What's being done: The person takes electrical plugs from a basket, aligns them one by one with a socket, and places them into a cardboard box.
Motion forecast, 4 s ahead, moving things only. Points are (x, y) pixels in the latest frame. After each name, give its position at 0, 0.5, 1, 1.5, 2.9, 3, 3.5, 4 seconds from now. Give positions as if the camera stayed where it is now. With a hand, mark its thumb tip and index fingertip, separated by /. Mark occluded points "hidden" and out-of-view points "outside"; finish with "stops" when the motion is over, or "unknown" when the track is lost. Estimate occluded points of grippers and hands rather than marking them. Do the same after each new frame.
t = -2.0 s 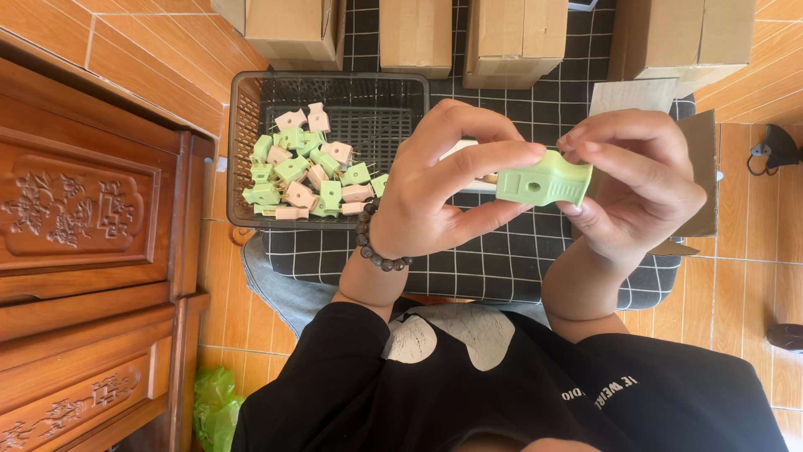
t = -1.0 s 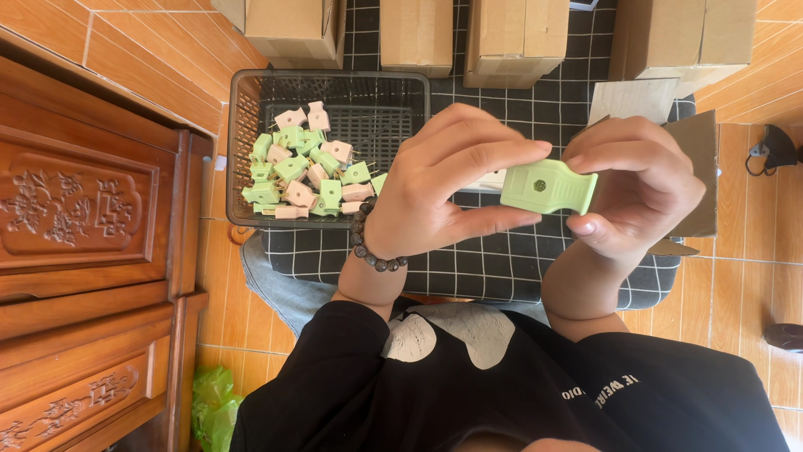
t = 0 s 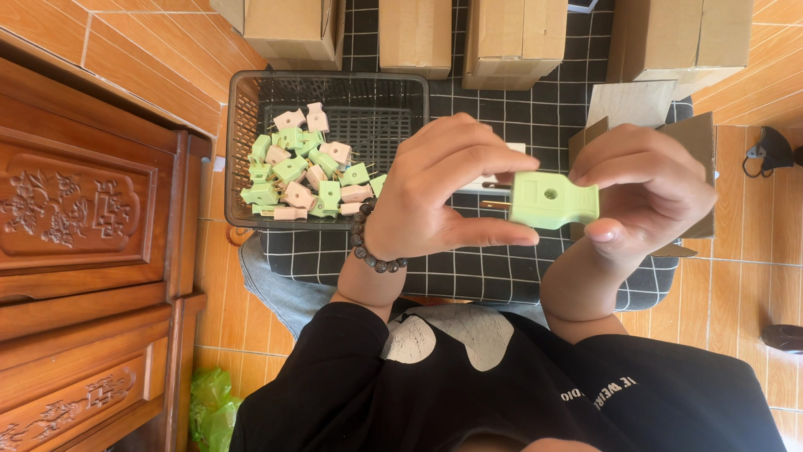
light green electrical plug: (552, 200) (552, 183) (538, 190) (534, 176) (534, 205) (534, 209) (539, 203) (549, 196)
left hand: (535, 242)/(529, 170) (534, 212)/(524, 148) (534, 203)/(545, 180) (536, 212)/(530, 146) (543, 254)/(537, 176) (541, 263)/(534, 183) (549, 245)/(548, 170) (547, 215)/(557, 157)
right hand: (587, 223)/(579, 184) (580, 206)/(586, 155) (549, 179)/(559, 137) (556, 216)/(579, 157) (555, 242)/(558, 165) (557, 251)/(555, 174) (560, 246)/(566, 166) (531, 239)/(573, 172)

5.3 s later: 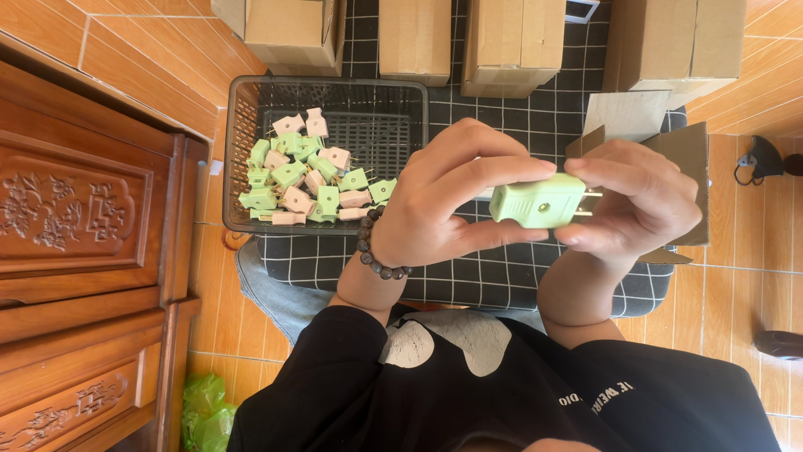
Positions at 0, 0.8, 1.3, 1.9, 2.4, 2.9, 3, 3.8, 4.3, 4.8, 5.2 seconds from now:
light green electrical plug: (540, 202) (530, 208) (539, 204) (535, 204) (545, 203) (543, 195) (540, 192) (542, 199) (540, 212) (535, 220) (534, 230)
left hand: (543, 228)/(543, 171) (541, 218)/(542, 184) (548, 234)/(559, 166) (540, 237)/(555, 164) (541, 217)/(558, 173) (533, 193)/(557, 178) (528, 196)/(557, 181) (537, 196)/(552, 175) (547, 251)/(552, 177) (524, 218)/(553, 166) (524, 213)/(561, 157)
right hand: (553, 235)/(573, 165) (542, 212)/(558, 156) (561, 208)/(565, 163) (553, 217)/(555, 177) (563, 215)/(563, 167) (554, 210)/(573, 157) (550, 206)/(576, 158) (550, 227)/(573, 161) (560, 222)/(576, 169) (557, 227)/(564, 175) (559, 235)/(558, 187)

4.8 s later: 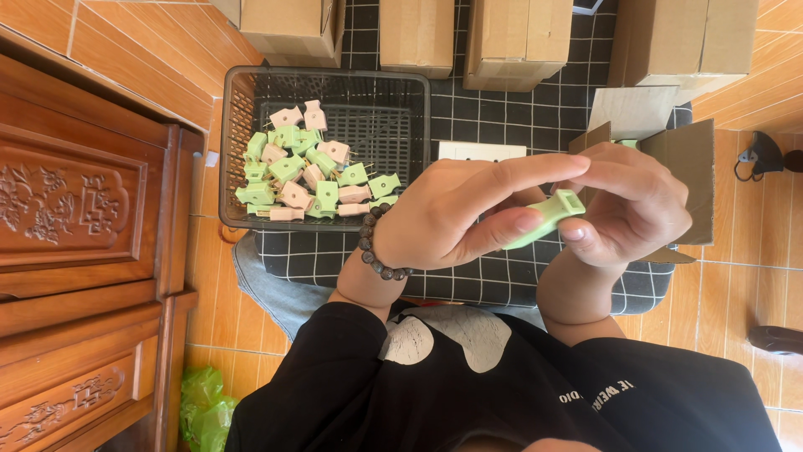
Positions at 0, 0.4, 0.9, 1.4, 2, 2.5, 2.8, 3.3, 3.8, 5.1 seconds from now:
light green electrical plug: (542, 220) (541, 230) (554, 228) (564, 210) (530, 189) (505, 149) (505, 145) (503, 138) (502, 133) (476, 152)
left hand: (532, 218)/(564, 164) (532, 212)/(572, 155) (523, 233)/(574, 156) (554, 244)/(567, 180) (534, 225)/(537, 157) (504, 166)/(493, 152) (486, 166)/(495, 151) (501, 145)/(498, 154) (484, 142)/(507, 128) (475, 165)/(490, 138)
right hand: (564, 227)/(571, 172) (567, 235)/(565, 185) (576, 239)/(565, 193) (588, 213)/(580, 185) (494, 211)/(509, 204) (476, 195)/(514, 146) (478, 194)/(513, 145) (487, 189)/(514, 150) stops

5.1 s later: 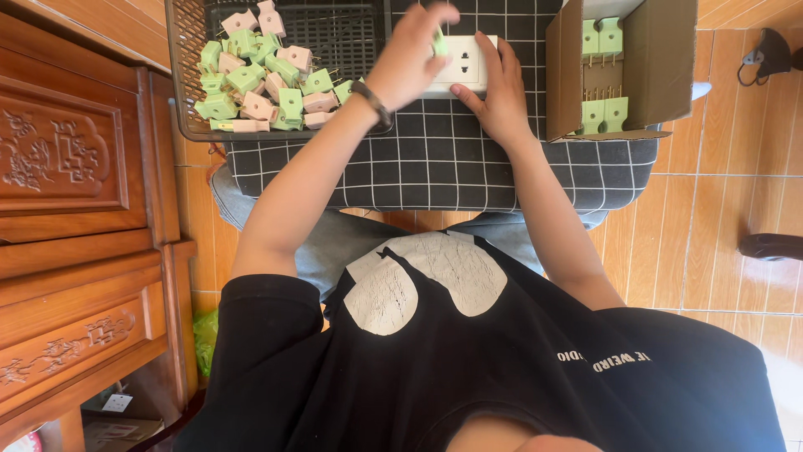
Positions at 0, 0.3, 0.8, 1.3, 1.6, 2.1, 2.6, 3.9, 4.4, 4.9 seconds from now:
light green electrical plug: (439, 44) (451, 80) (578, 63) (585, 55) (589, 51) (594, 45) (594, 45) hidden hidden hidden
light green electrical plug: hidden hidden hidden hidden hidden hidden (295, 58) (502, 17) (502, 26) (507, 20)
left hand: (442, 64)/(454, 27) (456, 104)/(454, 26) (450, 176)/(441, 103) (400, 172)/(397, 127) (340, 154)/(337, 114) (275, 82)/(298, 68) (298, 67)/(278, 53) (471, 22)/outside (472, 61)/outside (471, 49)/outside
right hand: (451, 88)/(477, 42) (474, 83)/(483, 50) (577, 84)/(584, 74) (582, 49)/(578, 54) (575, 54)/(580, 54) (543, 154)/(558, 169) (482, 183)/(495, 187) (502, 72)/outside (513, 79)/outside (516, 75)/outside

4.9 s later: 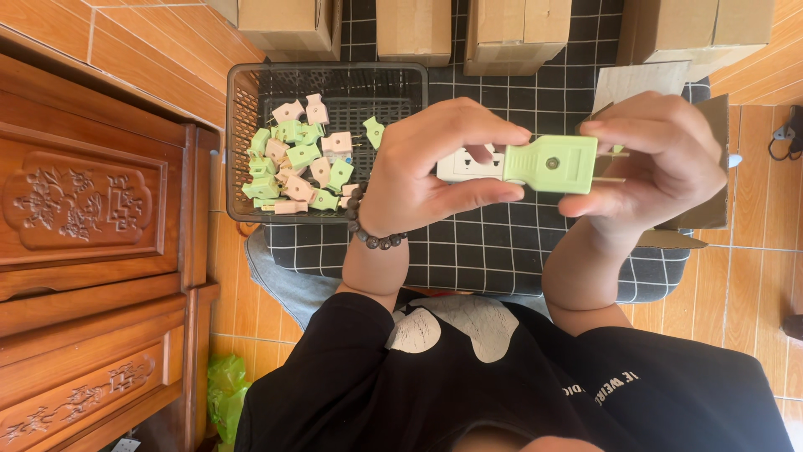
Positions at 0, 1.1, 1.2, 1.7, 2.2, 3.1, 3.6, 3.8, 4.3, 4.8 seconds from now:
left hand: (517, 194)/(515, 145) (531, 177)/(530, 118) (529, 179)/(529, 122) (542, 219)/(529, 142) (547, 170)/(548, 128) (530, 203)/(526, 172) (529, 186)/(547, 142) (536, 171)/(551, 123) (543, 154)/(556, 133) (535, 193)/(550, 151)
right hand: (559, 211)/(590, 128) (576, 186)/(604, 91) (590, 202)/(624, 111) (585, 196)/(578, 138) (557, 199)/(588, 145) (578, 208)/(569, 167) (580, 204)/(575, 153) (552, 201)/(575, 172) (531, 192)/(568, 175) (573, 171)/(595, 150)

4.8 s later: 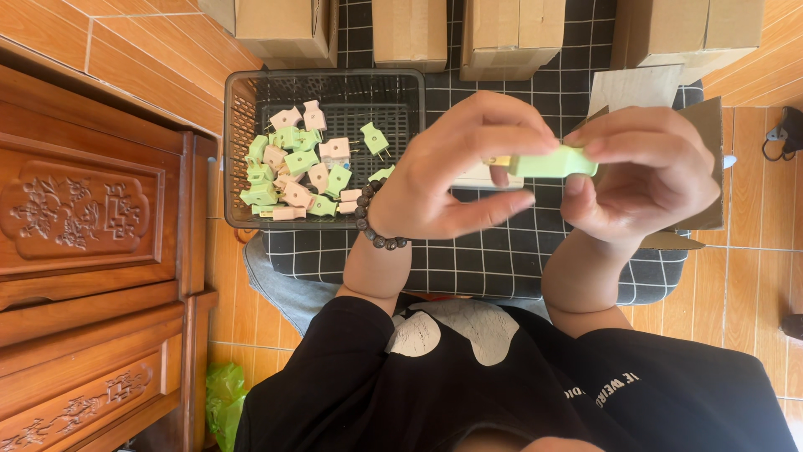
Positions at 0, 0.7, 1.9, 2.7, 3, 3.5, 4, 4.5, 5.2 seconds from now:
light green electrical plug: (552, 162) (546, 155) (541, 182) (545, 159) (546, 161) (545, 156) (560, 158) (543, 160) (527, 177)
left hand: (529, 194)/(543, 152) (530, 176)/(541, 128) (532, 193)/(539, 162) (529, 179)/(527, 133) (525, 203)/(519, 132) (511, 161)/(519, 153) (522, 170)/(537, 146) (536, 184)/(542, 134) (535, 224)/(523, 149)
right hand: (566, 172)/(587, 151) (550, 188)/(573, 185) (537, 178)/(535, 116) (549, 172)/(572, 135) (554, 187)/(573, 142) (557, 183)/(566, 144) (586, 160)/(580, 117) (574, 186)/(585, 121) (555, 212)/(558, 144)

